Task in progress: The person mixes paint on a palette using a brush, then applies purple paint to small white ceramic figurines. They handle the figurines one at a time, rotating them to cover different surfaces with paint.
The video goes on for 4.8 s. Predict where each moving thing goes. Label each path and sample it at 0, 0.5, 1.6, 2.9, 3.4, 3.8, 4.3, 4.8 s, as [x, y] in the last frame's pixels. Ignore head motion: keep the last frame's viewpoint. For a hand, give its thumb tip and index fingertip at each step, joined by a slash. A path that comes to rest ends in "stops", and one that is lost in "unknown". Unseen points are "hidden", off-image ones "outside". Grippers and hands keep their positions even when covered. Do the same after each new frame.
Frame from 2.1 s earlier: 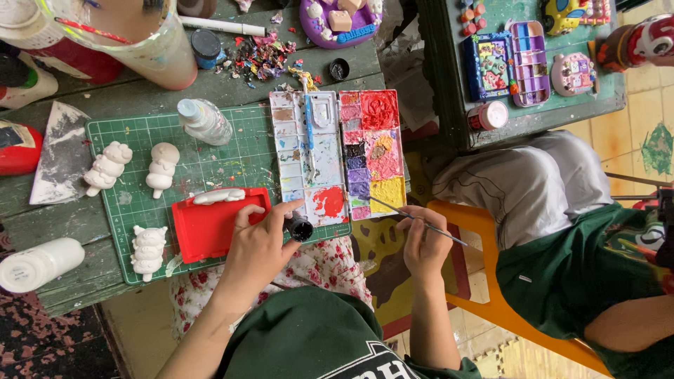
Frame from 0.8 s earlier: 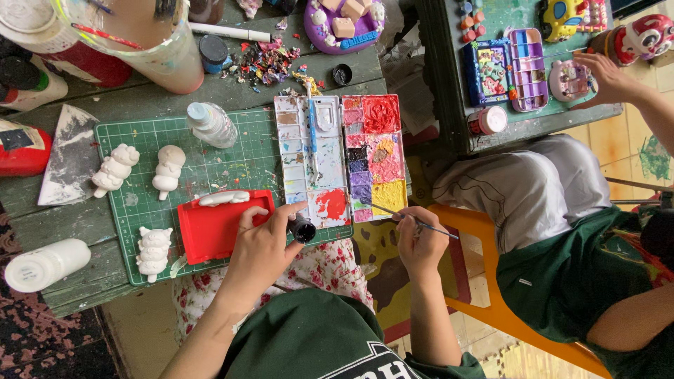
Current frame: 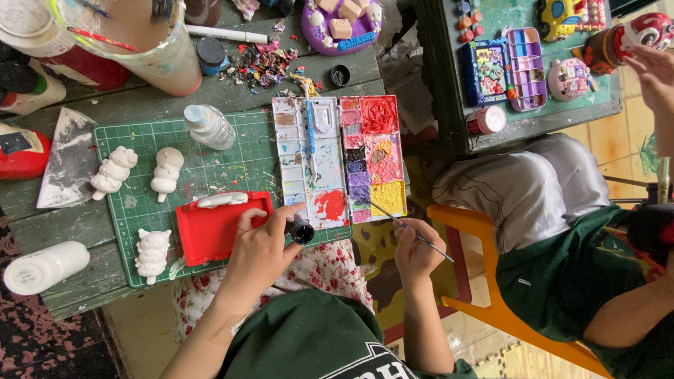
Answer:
thin blue-handled paintbrush: [411, 231] [383, 245] [413, 206] [412, 194] [416, 209] [412, 218] [415, 222] [408, 221]
right hand: [411, 223]/[406, 220] [382, 237]/[385, 237] [412, 202]/[412, 197] [414, 190]/[407, 188] [420, 206]/[417, 202] [411, 216]/[410, 211] [416, 216]/[412, 214] [410, 218]/[407, 215]

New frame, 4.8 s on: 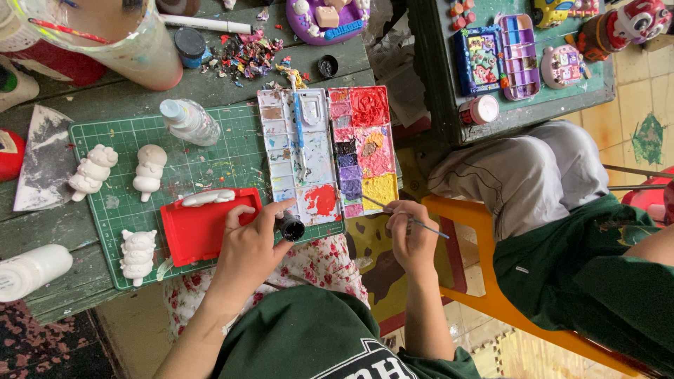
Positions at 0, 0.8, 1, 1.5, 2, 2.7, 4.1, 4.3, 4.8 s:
thin blue-handled paintbrush: [401, 215] [397, 205] [403, 204] [400, 207] [400, 213] [403, 216] [402, 252] [425, 207] [407, 200]
small black paint bottle: [290, 226] [290, 226] [291, 226] [291, 225] [291, 225] [293, 224] [260, 229] [248, 228] [299, 222]
left hand: [291, 240]/[286, 201] [290, 240]/[286, 201] [292, 239]/[287, 201] [293, 238]/[287, 200] [294, 238]/[287, 201] [294, 238]/[288, 200] [266, 239]/[242, 216] [257, 239]/[232, 214] [300, 236]/[294, 204]
right hand: [403, 211]/[400, 208] [394, 203]/[390, 200] [398, 198]/[393, 196] [402, 203]/[396, 202] [401, 210]/[394, 207] [408, 211]/[401, 209] [408, 270]/[404, 241] [432, 206]/[429, 197] [410, 194]/[406, 190]

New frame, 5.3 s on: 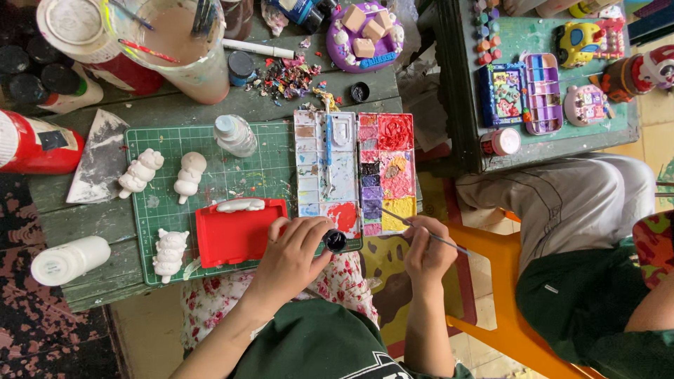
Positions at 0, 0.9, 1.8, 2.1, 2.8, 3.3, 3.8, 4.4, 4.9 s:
thin blue-handled paintbrush: [421, 230] [434, 221] [397, 284] [440, 225] [425, 228] [425, 236] [425, 247] [388, 298] [348, 284]
small black paint bottle: [333, 239] [310, 234] [317, 233] [315, 235] [316, 235] [318, 236] [319, 237] [316, 235] [314, 237]
left hand: [330, 253]/[330, 224] [311, 247]/[303, 221] [314, 245]/[308, 220] [315, 245]/[305, 222] [315, 247]/[310, 221] [317, 248]/[311, 222] [318, 246]/[312, 220] [312, 246]/[307, 221] [308, 245]/[306, 223]
right hand: [424, 225]/[419, 222] [442, 214]/[439, 218] [386, 277]/[389, 278] [459, 223]/[448, 222] [431, 227]/[429, 226] [426, 237]/[433, 236] [427, 249]/[433, 250] [378, 284]/[391, 293] [331, 263]/[346, 265]

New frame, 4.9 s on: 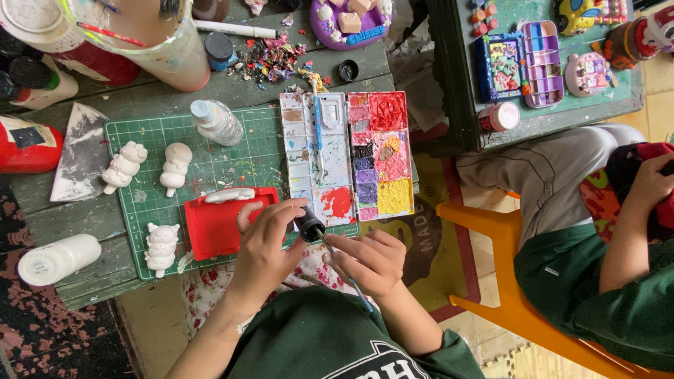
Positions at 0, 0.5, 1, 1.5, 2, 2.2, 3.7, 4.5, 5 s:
thin blue-handled paintbrush: [344, 270] [356, 255] [371, 261] [406, 235] [422, 211] [424, 209] [412, 205] [414, 203] [409, 206]
right hand: [327, 250]/[341, 251] [338, 242]/[346, 249] [359, 249]/[373, 260] [407, 232]/[420, 232] [424, 213]/[434, 209] [423, 211]/[435, 208] [396, 196]/[405, 195] [407, 194]/[415, 193] [400, 196]/[409, 193]

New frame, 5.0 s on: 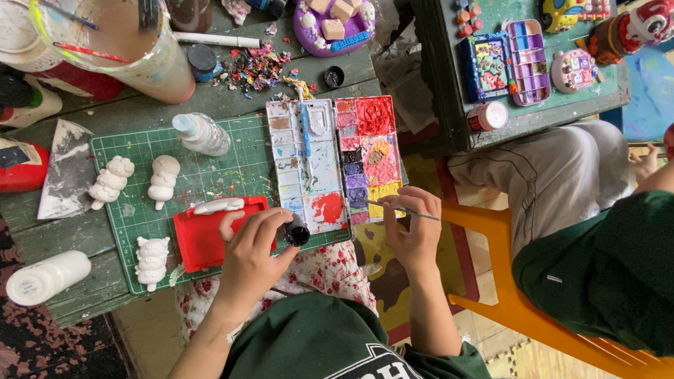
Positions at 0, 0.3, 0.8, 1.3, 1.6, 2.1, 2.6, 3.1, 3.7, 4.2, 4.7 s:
thin blue-handled paintbrush: [400, 210] [392, 209] [403, 206] [410, 200] [408, 205] [408, 201] [402, 204] [400, 203] [413, 197] [413, 195] [397, 194]
right hand: [391, 200]/[400, 197] [376, 201]/[381, 198] [391, 200]/[398, 196] [404, 196]/[411, 194] [399, 198]/[405, 197] [393, 194]/[402, 193] [392, 198]/[400, 194] [386, 199]/[392, 195] [407, 193]/[416, 190] [400, 187]/[411, 185] [381, 191]/[388, 188]

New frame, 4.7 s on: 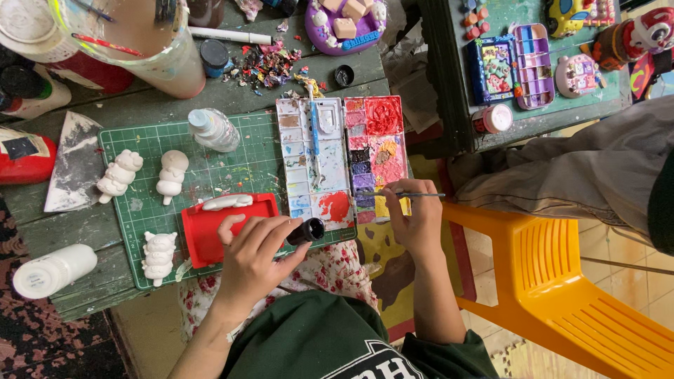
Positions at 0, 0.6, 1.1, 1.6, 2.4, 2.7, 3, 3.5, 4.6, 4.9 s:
thin blue-handled paintbrush: [403, 195] [411, 193] [421, 192] [422, 192] [412, 192] [413, 195] [419, 207] [421, 207] [394, 68] [395, 75]
small black paint bottle: [306, 232] [307, 231] [309, 232] [309, 232] [309, 232] [309, 232] [310, 232] [300, 225] [194, 231] [234, 221]
left hand: [306, 242]/[296, 221] [307, 243]/[297, 220] [309, 243]/[300, 221] [310, 243]/[300, 221] [309, 242]/[300, 220] [309, 242]/[300, 222] [310, 242]/[301, 221] [301, 234]/[289, 215] [218, 226]/[200, 220] [245, 232]/[229, 209]
right hand: [387, 191]/[395, 188] [404, 188]/[414, 185] [413, 188]/[423, 186] [412, 187]/[422, 186] [399, 187]/[409, 184] [406, 189]/[415, 186] [413, 201]/[422, 199] [417, 201]/[426, 202] [336, 75]/[381, 50] [326, 78]/[367, 52]

